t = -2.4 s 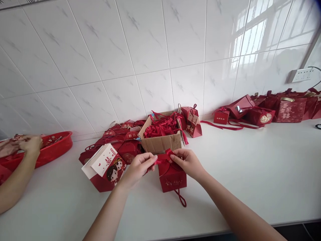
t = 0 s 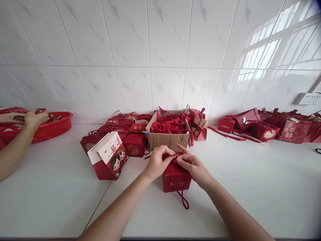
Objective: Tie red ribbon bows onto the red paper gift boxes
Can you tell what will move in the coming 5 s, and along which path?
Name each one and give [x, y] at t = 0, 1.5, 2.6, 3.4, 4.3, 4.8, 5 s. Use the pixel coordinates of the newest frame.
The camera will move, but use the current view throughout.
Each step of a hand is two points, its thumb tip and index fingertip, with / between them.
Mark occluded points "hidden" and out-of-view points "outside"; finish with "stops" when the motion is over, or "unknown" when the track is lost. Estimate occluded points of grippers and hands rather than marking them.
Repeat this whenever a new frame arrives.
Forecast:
red hexagonal gift box: [177, 177] [173, 183] [175, 182] [176, 181] [179, 184] stops
red satin ribbon bow: [176, 158] [177, 167] [178, 164] [180, 165] [181, 169] [180, 169] [180, 166]
left hand: [175, 155]/[173, 157] [172, 165]/[176, 165] [172, 164]/[169, 167] [177, 158]/[170, 165] [184, 168]/[174, 164] [185, 169]/[176, 162] [181, 161]/[174, 163]
right hand: [176, 157]/[176, 166] [183, 164]/[177, 165] [189, 164]/[178, 162] [189, 163]/[186, 164] [190, 158]/[191, 157] [185, 164]/[191, 164] [187, 161]/[192, 165]

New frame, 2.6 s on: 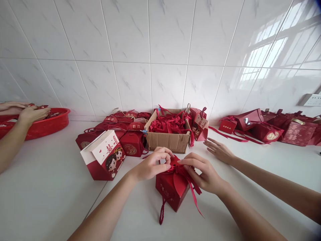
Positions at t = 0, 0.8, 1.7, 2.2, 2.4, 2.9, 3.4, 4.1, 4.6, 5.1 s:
red hexagonal gift box: [174, 187] [174, 186] [177, 190] [176, 189] [177, 189] [177, 190] [176, 190] [179, 193] stops
red satin ribbon bow: [177, 167] [179, 169] [181, 173] [179, 172] [179, 170] [180, 171] [179, 172] [181, 175] [180, 172] [180, 172]
left hand: [170, 167]/[168, 170] [177, 161]/[169, 168] [183, 172]/[173, 166] [184, 173]/[175, 165] [180, 164]/[172, 165] [182, 169]/[174, 168] [182, 173]/[169, 168] [182, 177]/[164, 168] [184, 170]/[165, 169] [183, 175]/[166, 172]
right hand: [189, 167]/[177, 165] [189, 167]/[185, 167] [190, 161]/[191, 159] [185, 167]/[191, 167] [187, 164]/[192, 168] [187, 160]/[187, 157] [188, 160]/[192, 159] [187, 160]/[192, 160] [188, 160]/[190, 152] [189, 160]/[194, 157]

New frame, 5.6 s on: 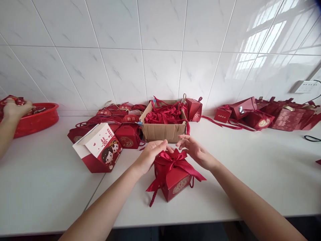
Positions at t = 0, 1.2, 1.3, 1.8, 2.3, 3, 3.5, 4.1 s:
red hexagonal gift box: [173, 179] [204, 130] [218, 122] stops
red satin ribbon bow: [174, 161] [208, 121] [221, 114] stops
red and white cartoon couple gift box: [98, 149] [98, 149] [98, 149] [98, 149] [124, 155] [181, 161] [173, 172] [170, 173]
left hand: [167, 141]/[167, 155] [158, 135]/[156, 137] [158, 135]/[156, 138] [128, 151]/[100, 132] [126, 153]/[119, 140] [171, 141]/[168, 134] [163, 151]/[161, 150] [166, 149]/[159, 152]
right hand: [196, 149]/[179, 138] [209, 129]/[218, 127] [206, 130]/[205, 131] [195, 138]/[200, 131] [177, 151]/[175, 141] [186, 142]/[181, 142] [175, 151]/[178, 150] [173, 148]/[180, 153]

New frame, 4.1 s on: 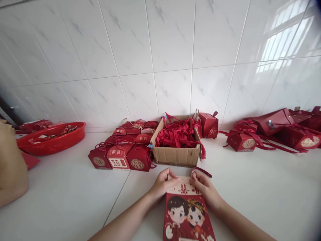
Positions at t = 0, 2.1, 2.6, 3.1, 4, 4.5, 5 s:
red and white cartoon couple gift box: [186, 211] [180, 177] [179, 184] [169, 155] [164, 132] stops
tan leather handle strap: hidden [172, 109] [187, 116] [185, 115] [179, 110] [172, 125] [172, 120]
left hand: [180, 178]/[173, 179] [175, 177]/[167, 182] [171, 173]/[169, 173] [164, 148]/[164, 150] [172, 126]/[173, 121] [166, 128]/[172, 121] [167, 126]/[169, 115]
right hand: [189, 178]/[197, 183] [177, 110]/[178, 111] [191, 110]/[192, 113] [190, 110]/[192, 114] [188, 117]/[190, 116] [175, 121]/[170, 120] [172, 124]/[170, 116]

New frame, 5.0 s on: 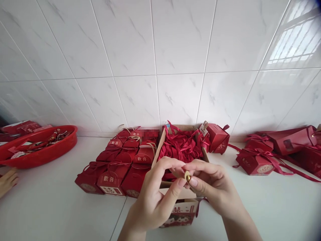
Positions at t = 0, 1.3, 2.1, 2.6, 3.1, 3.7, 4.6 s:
red and white cartoon couple gift box: [180, 210] [177, 209] [185, 191] [186, 185] [179, 174] [189, 175] [185, 181]
tan leather handle strap: [188, 176] [195, 187] [214, 164] [213, 163] [213, 162] [209, 174] [203, 193]
left hand: [180, 181]/[184, 168] [175, 199]/[172, 177] [164, 166]/[162, 152] [165, 166]/[169, 162] [172, 166]/[162, 153] [183, 178]/[179, 163] [199, 202]/[202, 198]
right hand: [189, 182]/[185, 170] [210, 203]/[205, 212] [223, 163]/[225, 158] [201, 162]/[198, 159] [204, 170]/[197, 172] [197, 175]/[190, 178] [202, 195]/[211, 204]

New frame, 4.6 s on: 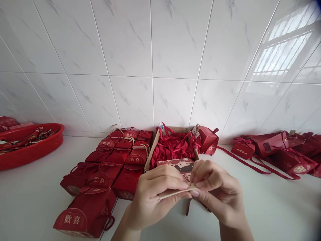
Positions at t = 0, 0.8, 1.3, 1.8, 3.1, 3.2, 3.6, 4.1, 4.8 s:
red and white cartoon couple gift box: [178, 177] [163, 171] [183, 177] [199, 200] [189, 206] [189, 204] [183, 199] [182, 180] [187, 176]
tan leather handle strap: [194, 189] [170, 170] [235, 194] [231, 209] [220, 225] [222, 223] [216, 220] [215, 221] [206, 225]
left hand: [190, 197]/[193, 191] [153, 164]/[150, 164] [179, 189]/[182, 190] [192, 215]/[195, 214] [191, 221]/[187, 217] [192, 220]/[187, 215] [186, 214]/[175, 211] [181, 202]/[188, 190] [180, 202]/[189, 192]
right hand: [193, 191]/[201, 197] [190, 177]/[190, 177] [247, 190]/[286, 189] [217, 199]/[214, 198] unknown

